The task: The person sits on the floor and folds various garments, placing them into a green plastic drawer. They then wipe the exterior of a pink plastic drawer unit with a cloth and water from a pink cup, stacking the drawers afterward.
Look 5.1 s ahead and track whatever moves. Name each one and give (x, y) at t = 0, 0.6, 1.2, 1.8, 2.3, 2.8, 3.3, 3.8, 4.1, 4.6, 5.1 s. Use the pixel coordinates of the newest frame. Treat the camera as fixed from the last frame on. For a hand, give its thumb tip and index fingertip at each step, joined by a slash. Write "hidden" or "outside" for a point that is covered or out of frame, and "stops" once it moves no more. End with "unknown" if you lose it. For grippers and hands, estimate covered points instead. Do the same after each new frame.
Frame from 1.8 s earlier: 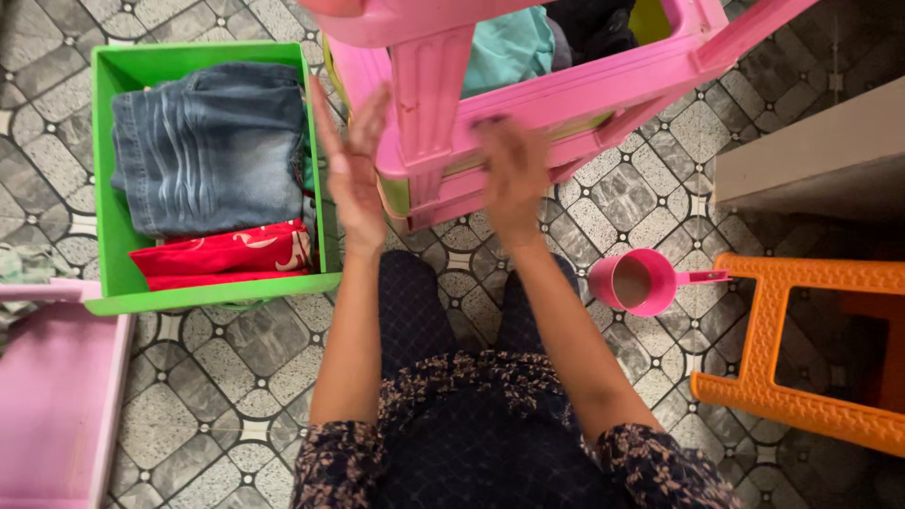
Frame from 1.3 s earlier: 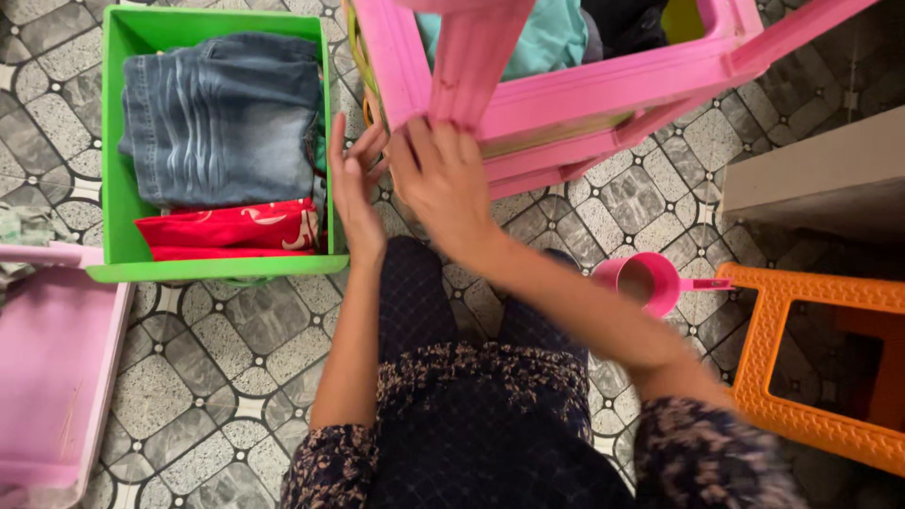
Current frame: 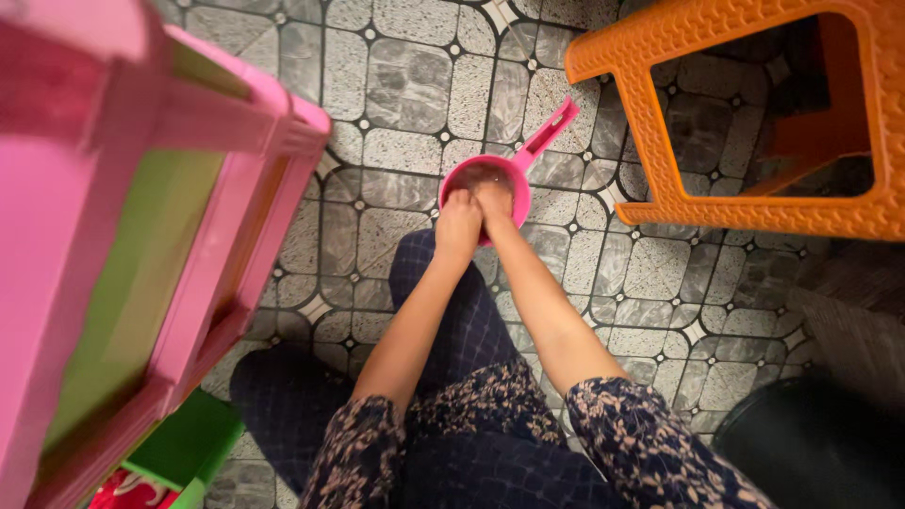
small purple cloth: (484, 178) (485, 184) (491, 183) (491, 198) (503, 209) (333, 156) outside outside (125, 97) (172, 107) (146, 207)
left hand: (470, 211)/(470, 205) (478, 213)/(478, 201) (496, 224)/(497, 199) (501, 232)/(500, 209) (502, 238)/(499, 216) (198, 385)/(182, 360) outside outside outside outside outside
right hand: (472, 179)/(475, 181) (469, 220)/(471, 199) (488, 171)/(483, 155) (483, 161)/(484, 180) (490, 162)/(495, 176) (332, 179)/(327, 134) outside outside (148, 90)/(100, 70) (196, 111)/(162, 92) (137, 196)/(134, 170)

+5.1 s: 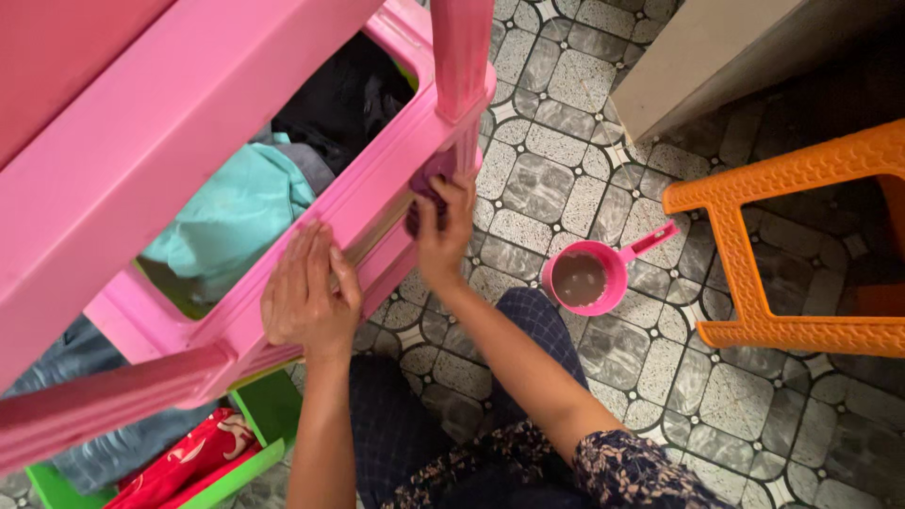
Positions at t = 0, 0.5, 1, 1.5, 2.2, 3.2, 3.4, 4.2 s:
small purple cloth: (430, 188) (473, 175) (471, 176) (483, 157) (439, 24) (366, 283) (435, 167) outside
pink plastic drawer unit: (254, 184) (254, 184) (254, 184) (254, 184) (269, 173) (295, 104) (286, 110) (287, 156)
left hand: (325, 241)/(319, 223) (325, 234)/(322, 219) (322, 231)/(321, 219) (322, 245)/(320, 231) (348, 256)/(233, 276) (156, 206)/(66, 150) (182, 223)/(90, 196) (205, 266)/(221, 244)
right hand: (429, 180)/(436, 164) (470, 177)/(469, 168) (473, 169)/(476, 158) (494, 154)/(485, 140) outside (358, 279)/(349, 263) (446, 173)/(450, 155) outside

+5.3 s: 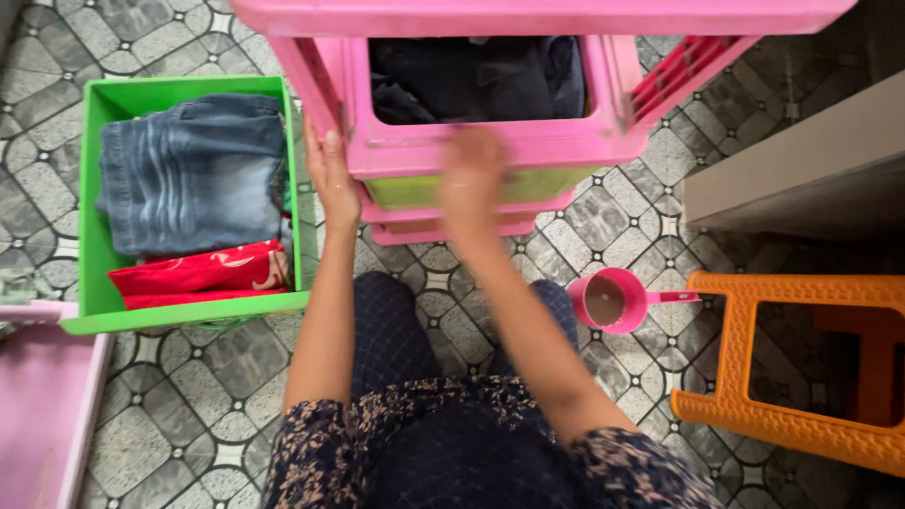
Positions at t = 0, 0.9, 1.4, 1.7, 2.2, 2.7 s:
small purple cloth: (460, 136) (362, 75) (351, 132) (331, 131) (345, 174) (335, 98)
pink plastic drawer unit: (488, 99) (462, 98) stops
left hand: (332, 129)/(312, 100) (304, 133)/(306, 94) (293, 136)/(300, 96) stops
right hand: (453, 141)/(455, 135) (350, 90)/(349, 74) (368, 143)/(344, 130) (356, 150)/(337, 132) (366, 161)/(341, 153) (350, 110)/(341, 101)

